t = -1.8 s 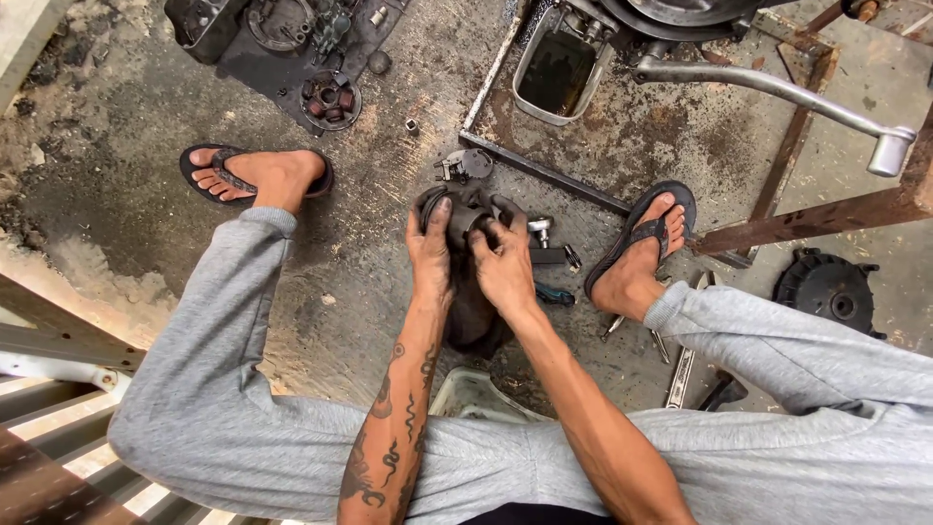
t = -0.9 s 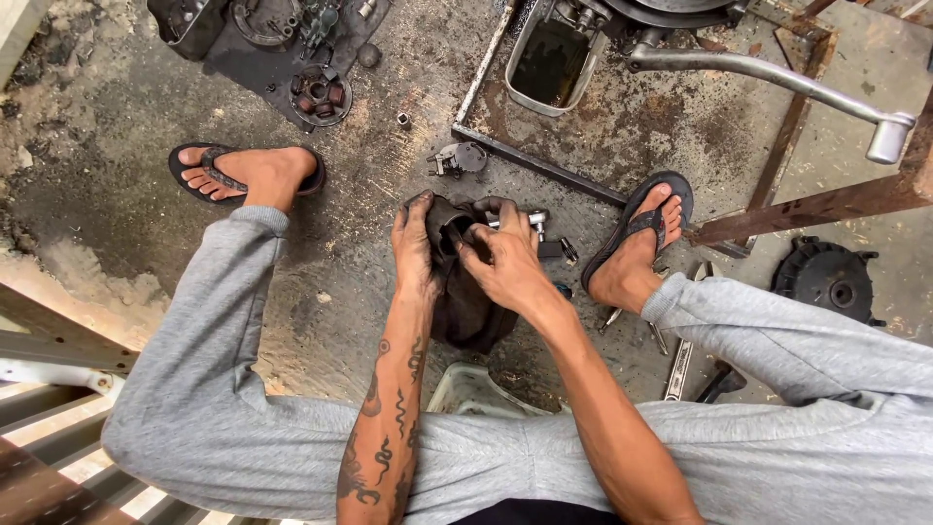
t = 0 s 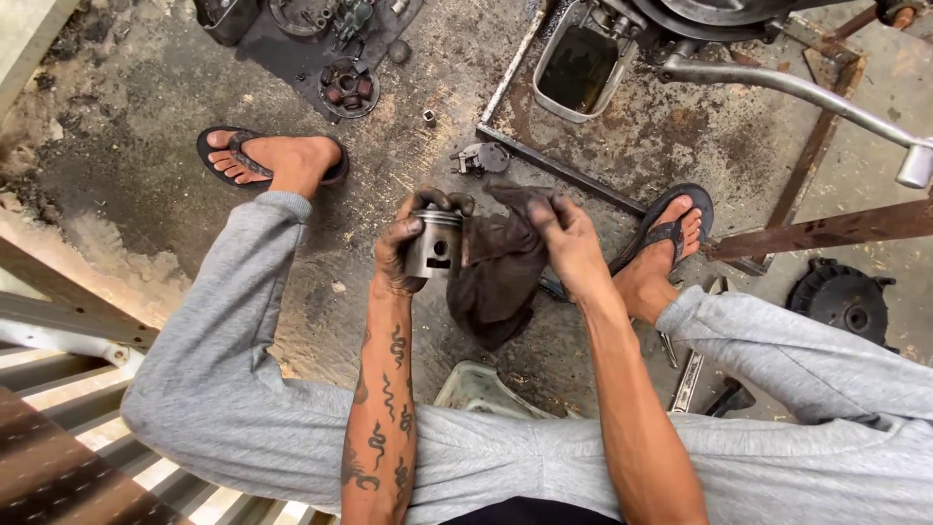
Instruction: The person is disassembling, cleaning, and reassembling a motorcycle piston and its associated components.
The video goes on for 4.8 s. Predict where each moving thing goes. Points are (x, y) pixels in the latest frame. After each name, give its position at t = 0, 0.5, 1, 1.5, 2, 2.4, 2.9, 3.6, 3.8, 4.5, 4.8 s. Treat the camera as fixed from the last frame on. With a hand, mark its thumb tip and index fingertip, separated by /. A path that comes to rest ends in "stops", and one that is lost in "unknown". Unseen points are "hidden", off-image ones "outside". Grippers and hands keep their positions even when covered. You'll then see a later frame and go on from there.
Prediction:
metal piston: (436, 244) (428, 249) (427, 249) (413, 266) (398, 246) (432, 187) (466, 181) (481, 188) (485, 187) (487, 191) (497, 194)
dark brown rag: (497, 274) (486, 282) (480, 299) (487, 282) (476, 276) (486, 279) (492, 280) (489, 276) (491, 275) (494, 283) (496, 283)
left hand: (423, 227)/(446, 206) (425, 239)/(442, 199) (439, 234)/(450, 196) (382, 261)/(431, 226) (362, 230)/(404, 194) (396, 176)/(421, 171) (451, 189)/(453, 179) (467, 197)/(461, 177) (472, 199)/(469, 179) (475, 196)/(470, 184) (491, 203)/(475, 181)
right hand: (526, 204)/(520, 193) (497, 229)/(487, 218) (465, 263)/(458, 267) (507, 228)/(495, 219) (508, 230)/(503, 243) (507, 219)/(510, 215) (515, 214)/(520, 195) (510, 213)/(514, 201) (514, 210)/(520, 198) (512, 216)/(513, 198) (522, 210)/(528, 201)

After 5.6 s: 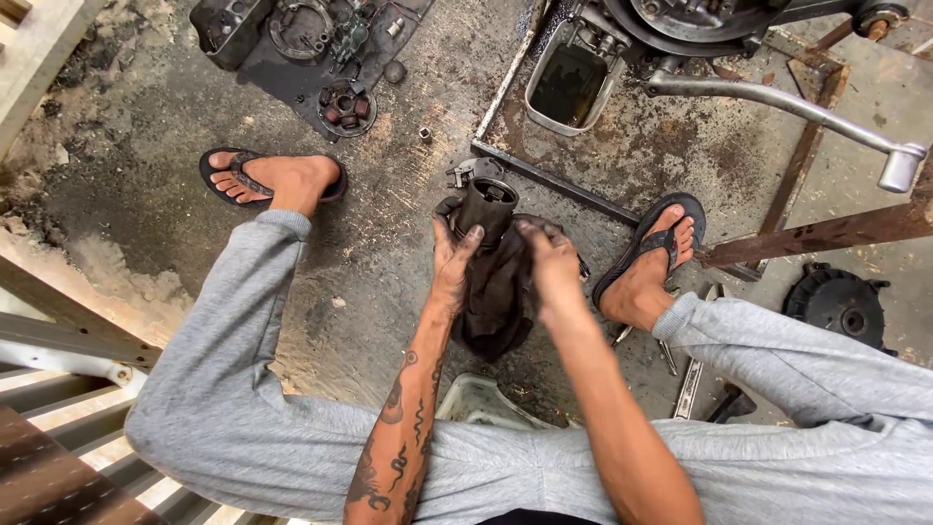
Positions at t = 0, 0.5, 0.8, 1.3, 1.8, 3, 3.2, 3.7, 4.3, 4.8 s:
metal piston: (487, 210) (486, 206) (488, 218) (475, 214) (478, 214) (482, 243) (492, 246) (500, 244) (487, 228) (471, 228)
dark brown rag: (497, 295) (495, 296) (493, 301) (498, 302) (496, 300) (489, 312) (490, 315) (480, 317) (484, 307) (486, 304)
left hand: (484, 222)/(465, 198) (487, 219)/(469, 193) (496, 229)/(486, 198) (484, 225)/(471, 197) (490, 228)/(474, 193) (480, 275)/(479, 221) (496, 278)/(498, 221) (518, 282)/(513, 217) (492, 261)/(474, 199) (471, 229)/(466, 199)
right hand: (529, 231)/(526, 227) (522, 226)/(520, 204) (516, 227)/(520, 219) (496, 233)/(507, 213) (510, 229)/(513, 217) (501, 261)/(498, 248) (501, 249)/(493, 235) (515, 238)/(511, 232) (514, 240)/(512, 197) (495, 253)/(494, 229)

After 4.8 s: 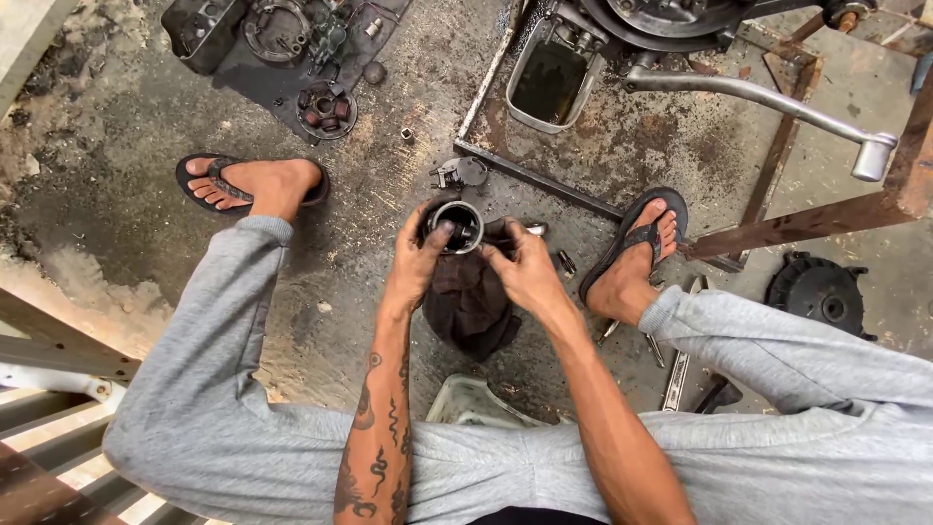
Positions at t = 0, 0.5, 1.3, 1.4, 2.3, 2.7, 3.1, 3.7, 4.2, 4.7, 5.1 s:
metal piston: (453, 227) (418, 237) (443, 249) (434, 242) (448, 241) (392, 239) (448, 245) (458, 230) (429, 213) stops
dark brown rag: (471, 303) (446, 286) (453, 318) (457, 315) (461, 305) (463, 298) (472, 311) stops
steel piston pin: (566, 262) (566, 262) (566, 262) (566, 262) (566, 262) (566, 262) (566, 262) (574, 250) (470, 212) (436, 222) (437, 223)
left hand: (453, 228)/(448, 198) (404, 221)/(416, 202) (449, 227)/(448, 227) (436, 224)/(433, 223) (423, 206)/(419, 196) (368, 219)/(377, 225) (430, 222)/(435, 233) (440, 221)/(440, 229) (402, 213)/(424, 196) (420, 219)/(400, 209) (435, 218)/(406, 203)
right hand: (479, 251)/(477, 227) (509, 226)/(508, 201) (455, 291)/(454, 287) (457, 287)/(456, 285) (485, 239)/(486, 225) (458, 324)/(453, 316) (568, 264)/(588, 255) (574, 252)/(585, 259) (490, 228)/(493, 210) (463, 227)/(465, 206) (464, 231)/(468, 216)

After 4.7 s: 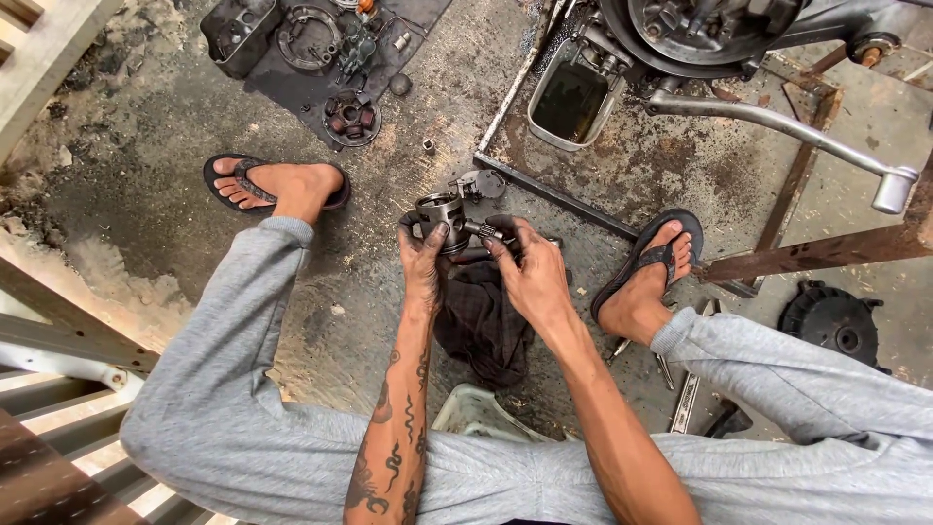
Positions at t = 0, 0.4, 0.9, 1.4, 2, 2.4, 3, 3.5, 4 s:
metal piston: (445, 223) (448, 223) (453, 224) (448, 222) (493, 234) (492, 230) (485, 237) (456, 228) (456, 233)
steel piston pin: (484, 230) (484, 231) (492, 232) (516, 213) (540, 209) (546, 198) (542, 197) (537, 212) (499, 230)
left hand: (441, 227)/(421, 217) (456, 227)/(428, 211) (465, 230)/(431, 208) (455, 235)/(422, 200) (499, 256)/(480, 213) (500, 258)/(474, 198) (510, 262)/(461, 218) (475, 252)/(446, 232) (489, 253)/(447, 231)
right hand: (486, 237)/(488, 217) (486, 241)/(490, 226) (492, 244)/(492, 236) (531, 217)/(525, 209) (546, 222)/(536, 225) (549, 209)/(541, 212) (541, 209)/(537, 204) (522, 223)/(522, 201) (502, 234)/(510, 218)

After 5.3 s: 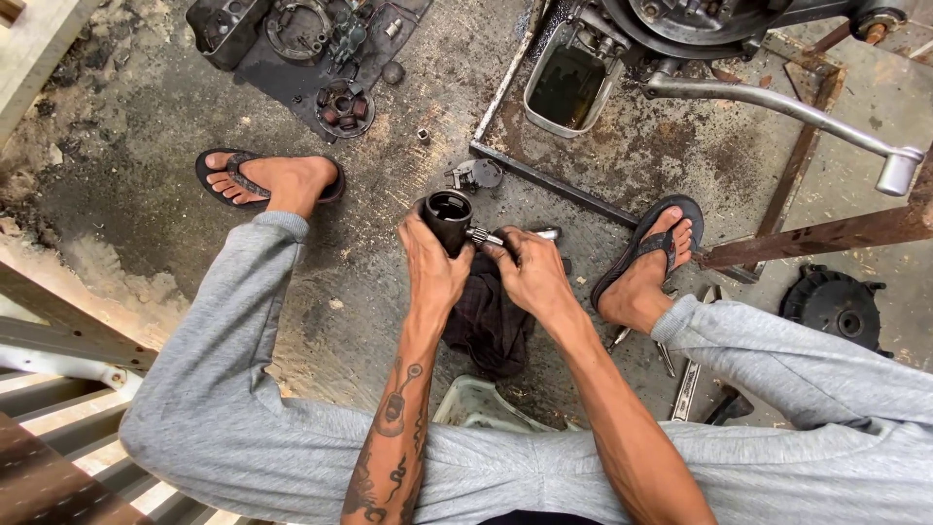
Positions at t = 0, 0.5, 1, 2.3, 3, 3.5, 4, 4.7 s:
metal piston: (448, 220) (449, 227) (452, 230) (453, 253) (435, 252) (454, 256) (437, 254) (437, 241)
steel piston pin: (485, 236) (481, 236) (481, 234) (439, 244) (433, 240) (450, 244) (446, 237) (441, 226)
flat black metal bar: hidden hidden hidden (559, 267) (570, 269) (580, 271) (447, 223) (447, 193)
left hand: (464, 244)/(423, 203) (479, 252)/(434, 200) (495, 249)/(436, 198) (434, 225)/(435, 237) (428, 222)/(428, 234) (446, 234)/(421, 237) (433, 218)/(423, 233) (428, 218)/(417, 227)
right hand: (487, 249)/(495, 248) (485, 243)/(488, 245) (497, 239)/(501, 238) (527, 291)/(524, 261) (554, 279)/(559, 270) (627, 293)/(628, 298) (477, 264)/(479, 258) (477, 268)/(479, 259)

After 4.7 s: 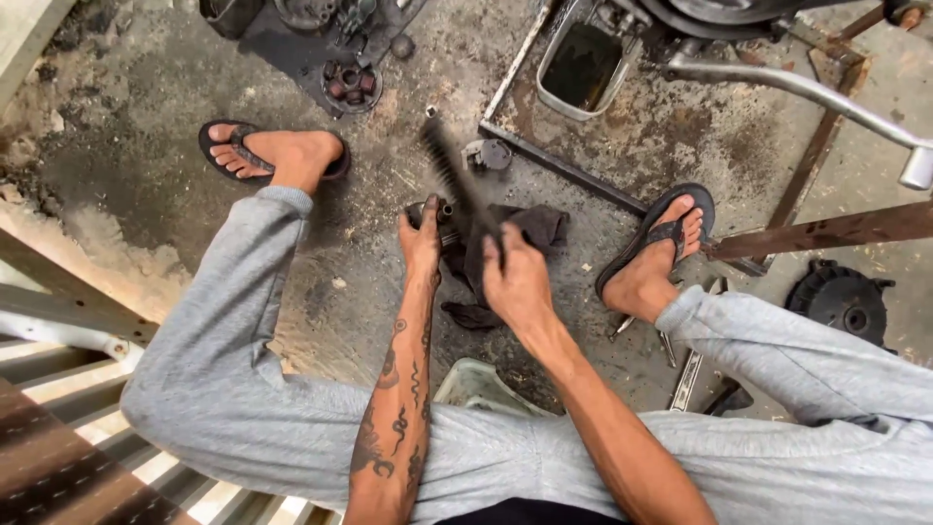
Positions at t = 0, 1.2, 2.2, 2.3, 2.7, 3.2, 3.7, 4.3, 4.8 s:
metal piston: (442, 226) (465, 220) (511, 237) (511, 237) (474, 217) (470, 223) (417, 225) (447, 232) (455, 230)
steel piston pin: (446, 211) (500, 235) (512, 227) (513, 226) (518, 223) (500, 239) (533, 213) (508, 224) (486, 238)
flat black metal bar: (455, 178) (553, 273) stops
left hand: (433, 203)/(421, 212) (496, 223)/(469, 197) (526, 252)/(524, 215) (523, 253)/(521, 216) (503, 228)/(461, 190) (492, 229)/(470, 201) (396, 195)/(404, 193) (429, 202)/(436, 206) (454, 201)/(452, 210)
right hand: (483, 255)/(485, 246) (501, 238)/(509, 229) (534, 217)/(524, 219) (534, 216)/(527, 221) (542, 214)/(535, 216) (504, 227)/(501, 261) (555, 219)/(533, 257) (498, 228)/(497, 228) (475, 245)/(479, 228)

